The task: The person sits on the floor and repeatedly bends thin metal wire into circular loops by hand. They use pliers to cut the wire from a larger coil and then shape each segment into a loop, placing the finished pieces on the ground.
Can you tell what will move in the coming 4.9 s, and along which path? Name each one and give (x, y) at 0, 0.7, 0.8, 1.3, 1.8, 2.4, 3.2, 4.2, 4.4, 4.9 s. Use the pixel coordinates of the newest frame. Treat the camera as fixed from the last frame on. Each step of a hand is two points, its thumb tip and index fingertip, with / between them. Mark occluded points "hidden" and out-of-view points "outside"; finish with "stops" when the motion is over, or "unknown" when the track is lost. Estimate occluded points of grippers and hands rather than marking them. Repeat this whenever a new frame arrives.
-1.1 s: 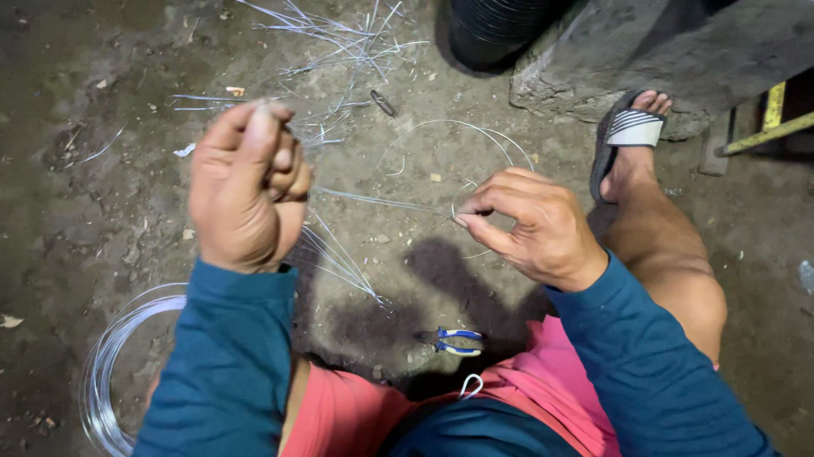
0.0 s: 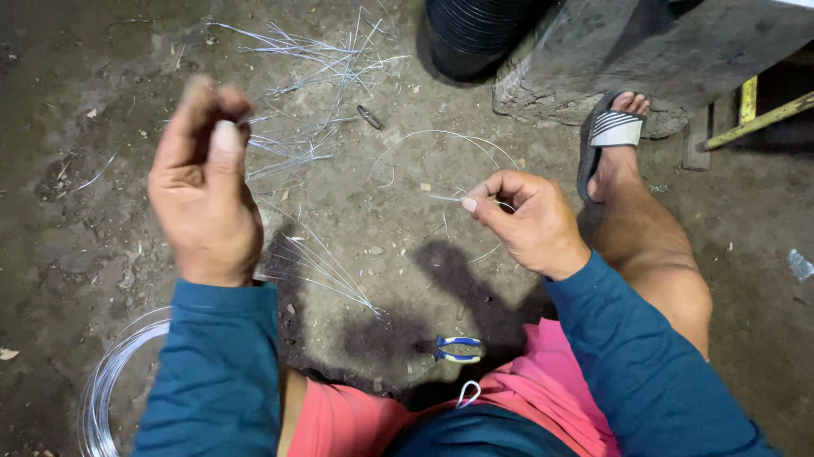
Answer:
thin metal wire piece: (452, 199) (445, 214) (445, 217) (442, 211) (442, 218) (438, 226) (449, 227) (447, 230) (447, 246) (449, 247)
left hand: (226, 134)/(219, 107) (437, 221)/(435, 212) (437, 219)/(440, 216) (429, 209)/(431, 206) (432, 218)/(431, 219) (432, 221)/(433, 239) (439, 232)/(432, 242) (440, 239)/(438, 245) (439, 247)/(442, 261) (435, 253)/(431, 236)
right hand: (470, 203)/(472, 205) (453, 218)/(452, 220) (452, 221)/(451, 222) (457, 217)/(448, 220) (450, 220)/(448, 224) (451, 238)/(447, 224) (460, 231)/(455, 234) (460, 238)/(456, 242) (457, 253)/(459, 243) (463, 267)/(461, 252)

